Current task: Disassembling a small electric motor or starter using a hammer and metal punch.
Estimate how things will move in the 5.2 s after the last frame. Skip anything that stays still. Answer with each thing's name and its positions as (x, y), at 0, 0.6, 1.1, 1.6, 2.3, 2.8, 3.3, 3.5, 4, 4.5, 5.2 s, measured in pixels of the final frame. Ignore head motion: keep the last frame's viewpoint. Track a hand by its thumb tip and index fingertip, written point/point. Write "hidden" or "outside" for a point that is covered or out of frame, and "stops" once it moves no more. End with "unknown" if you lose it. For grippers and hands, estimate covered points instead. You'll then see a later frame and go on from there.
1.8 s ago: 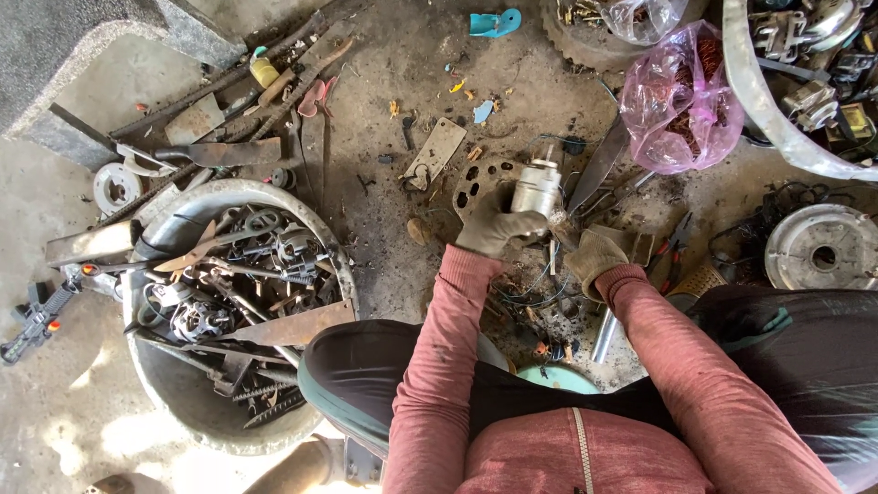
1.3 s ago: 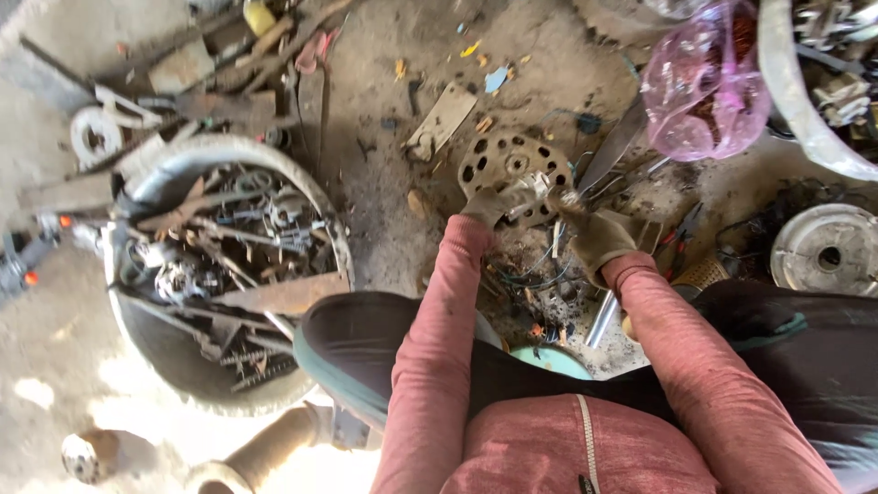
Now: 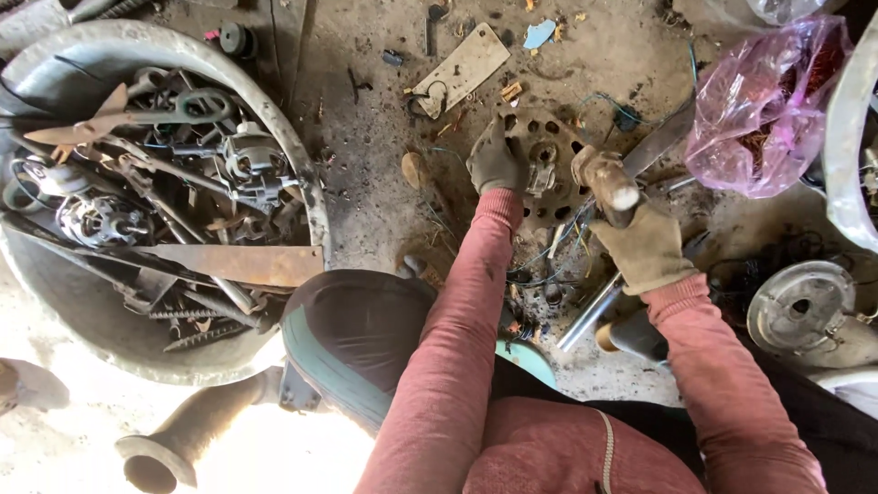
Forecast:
small silver cylindrical starter motor: (540, 170) (530, 172) (528, 193) (529, 189) (530, 188) (525, 197) (524, 195) (521, 198) (525, 191) (656, 317) (648, 308)
rusty hammer with metal handle: (613, 196) (585, 188) (591, 176) (593, 202) (591, 182) (579, 168) (588, 177) (584, 184) (634, 204) (662, 239) (781, 383)
left hand: (515, 139)/(498, 118) (511, 154)/(498, 130) (504, 169)/(504, 146) (509, 176)/(507, 166) (511, 181)/(510, 164) (507, 183)/(504, 172) (504, 190)/(506, 171) (501, 185)/(501, 175) (513, 172)/(519, 161) (615, 372)/(645, 328) (634, 350)/(637, 320)
right hand: (597, 230)/(617, 214) (574, 219)/(584, 204) (587, 211)/(597, 195) (585, 207)/(599, 217) (592, 208)/(601, 203) (590, 198)/(599, 196) (583, 207)/(592, 208) (596, 209)/(606, 202) (631, 226)/(658, 192) (669, 395)/(733, 280) (632, 324)/(660, 290)

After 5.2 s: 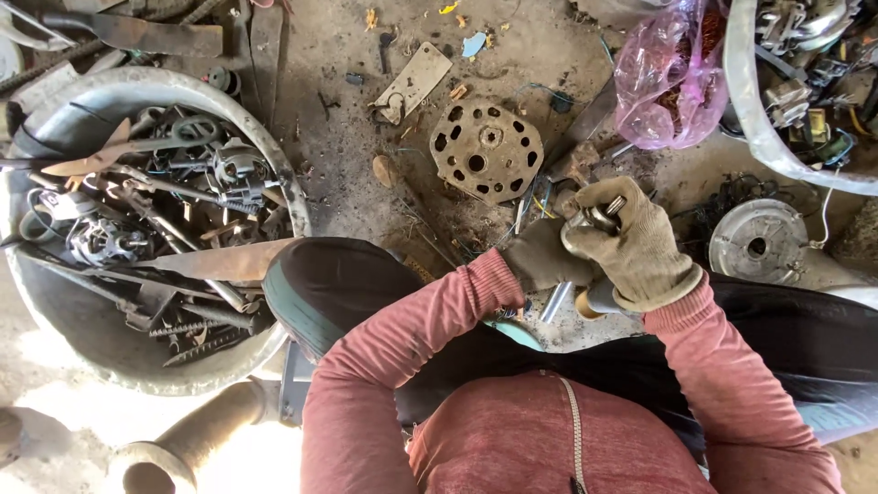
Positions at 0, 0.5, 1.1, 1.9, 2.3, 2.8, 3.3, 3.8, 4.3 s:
small silver cylindrical starter motor: (589, 231) (576, 234) (602, 263) (586, 270) (569, 233) (549, 184) (467, 171) (484, 176) (486, 164)
left hand: (592, 280)/(594, 258) (573, 285)/(572, 271) (587, 309)/(632, 263) (585, 322)/(588, 298) (582, 277)/(587, 253) (527, 183)/(498, 153) (436, 136)/(447, 140) (449, 148)/(465, 135) (459, 145)/(461, 123)
right hand: (567, 233)/(585, 200) (626, 212)/(585, 205) (620, 284)/(601, 228) (613, 294)/(593, 235) (578, 236)/(575, 206) (595, 174)/(589, 164) (701, 189)/(703, 191) (626, 234)/(643, 223) (624, 262)/(638, 241)

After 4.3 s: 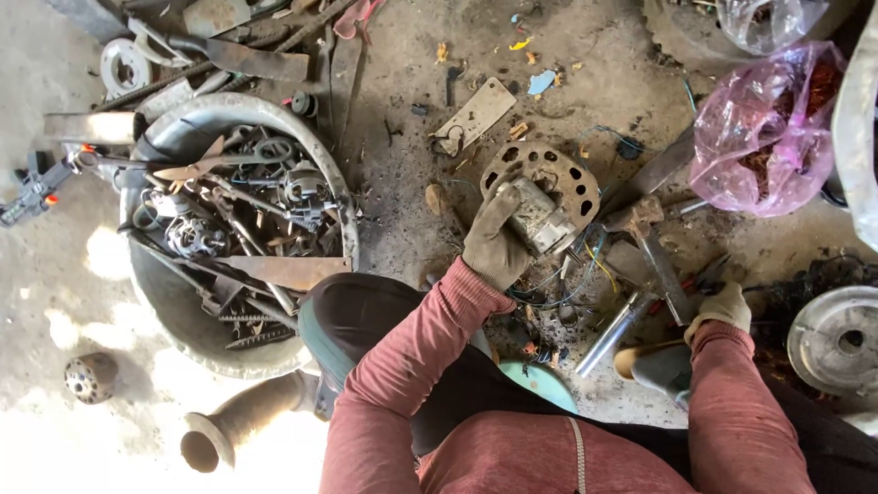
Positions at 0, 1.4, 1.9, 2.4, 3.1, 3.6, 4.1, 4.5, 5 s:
small silver cylindrical starter motor: (538, 215) (668, 326) (571, 191) (590, 209) (581, 204) (591, 217) (585, 222) (597, 213) (617, 217)
pliers with red and black handles: (697, 281) (757, 236) (723, 252) (675, 241) (669, 235) (668, 242) (650, 245) (720, 251) (686, 244)
left hand: (511, 195)/(519, 171) (691, 312)/(713, 276) (539, 156)/(549, 162) (587, 190)/(562, 144) (564, 202)/(587, 190) (587, 204)/(572, 168) (583, 209)/(553, 160) (601, 194)/(602, 177) (626, 230)/(602, 187)
right hand: (693, 329)/(713, 309) (710, 244)/(676, 232) (693, 279)/(694, 259) (663, 262)/(722, 197) (676, 257)/(727, 191) (653, 255)/(689, 206) (659, 255)/(670, 228) (674, 257)/(670, 237) (635, 263)/(670, 213)

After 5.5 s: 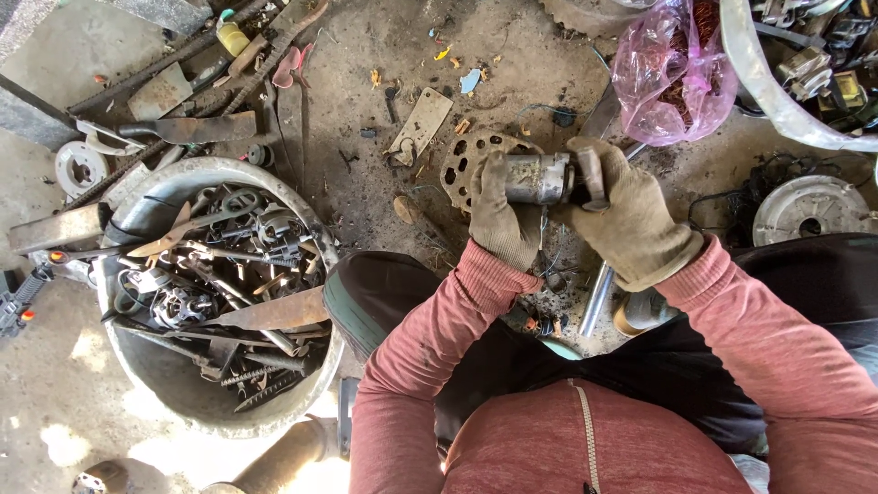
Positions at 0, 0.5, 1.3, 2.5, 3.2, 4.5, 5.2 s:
small silver cylindrical starter motor: (534, 180) (536, 179) (550, 235) (488, 158) (477, 194) (482, 202) (484, 210)
rusty hammer with metal handle: hidden hidden (609, 200) (609, 200) (609, 200) (502, 199) (495, 209)
pliers with red and black handles: (593, 182) (575, 185) (690, 200) (688, 224) stops
left hand: (491, 160)/(502, 149) (494, 166)/(493, 155) (528, 244)/(522, 173) (491, 183)/(456, 128) (492, 211)/(458, 185) (466, 199)/(451, 198) (475, 223)/(465, 206)
right hand: (556, 207)/(578, 147) (549, 214)/(573, 155) (681, 218)/(702, 203) (493, 152)/(487, 130) (642, 214)/(660, 200) (514, 238)/(527, 222) (503, 251)/(514, 231)

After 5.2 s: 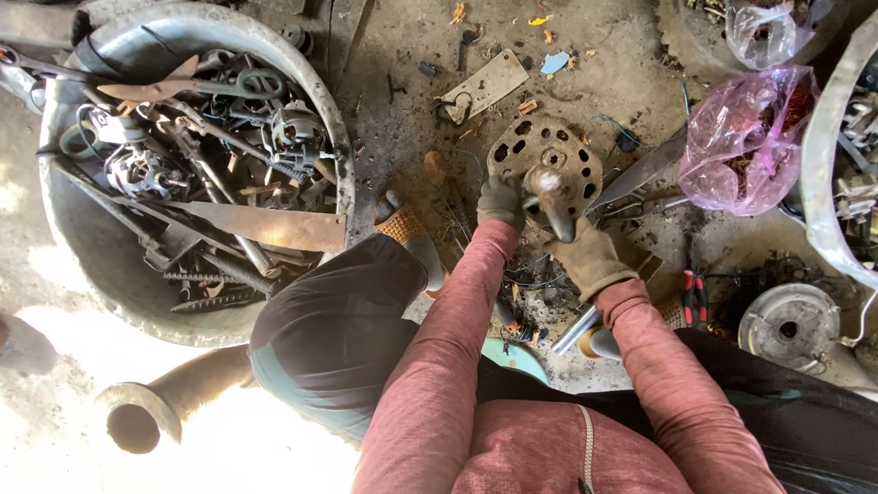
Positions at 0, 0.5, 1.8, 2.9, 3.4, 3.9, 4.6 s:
small silver cylindrical starter motor: (527, 198) (531, 196) (524, 188) (578, 192) hidden hidden (672, 166)
rusty hammer with metal handle: (554, 204) (562, 204) (564, 208) (732, 203) (652, 207) (677, 205) (677, 205)
left hand: (513, 207)/(508, 186) (526, 217)/(503, 191) (525, 213)/(504, 174) (515, 196)/(499, 165) (531, 193)/(518, 163) (523, 196)/(514, 164) (621, 227)/(604, 157)
right hand: (545, 248)/(560, 233) (553, 253)/(567, 250) (552, 245)/(562, 234) (674, 245)/(684, 234) (626, 240)/(634, 242) (630, 219)/(643, 194) (710, 171)/(712, 149)

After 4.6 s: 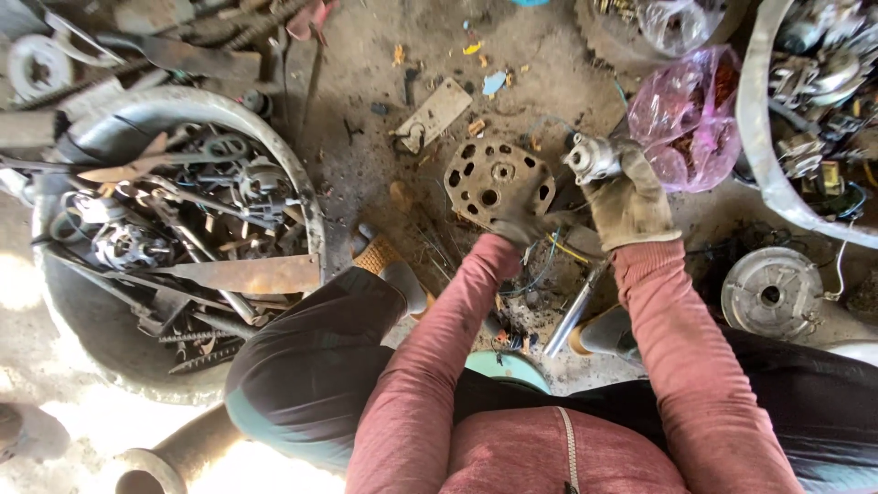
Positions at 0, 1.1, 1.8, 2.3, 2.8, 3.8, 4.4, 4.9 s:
small silver cylindrical starter motor: (593, 159) (615, 215) (590, 212) (638, 246) (644, 259) (474, 193) (484, 217) (489, 211)
rusty hammer with metal handle: (613, 193) (613, 193) (613, 193) hidden hidden (628, 200) (625, 212) (539, 208)
left hand: (570, 222)/(541, 161) (591, 247)/(621, 201) (604, 275)/(640, 196) (646, 297)/(665, 258) (656, 305)/(663, 276) (494, 205)/(463, 186) (493, 238)/(458, 200) (484, 229)/(460, 201)
right hand: (619, 158)/(622, 138) (595, 279)/(678, 224) (643, 302)/(681, 269) (656, 249)/(648, 223) (680, 242)/(657, 238) (622, 228)/(642, 235) (624, 249)/(640, 239) (528, 252)/(542, 244)

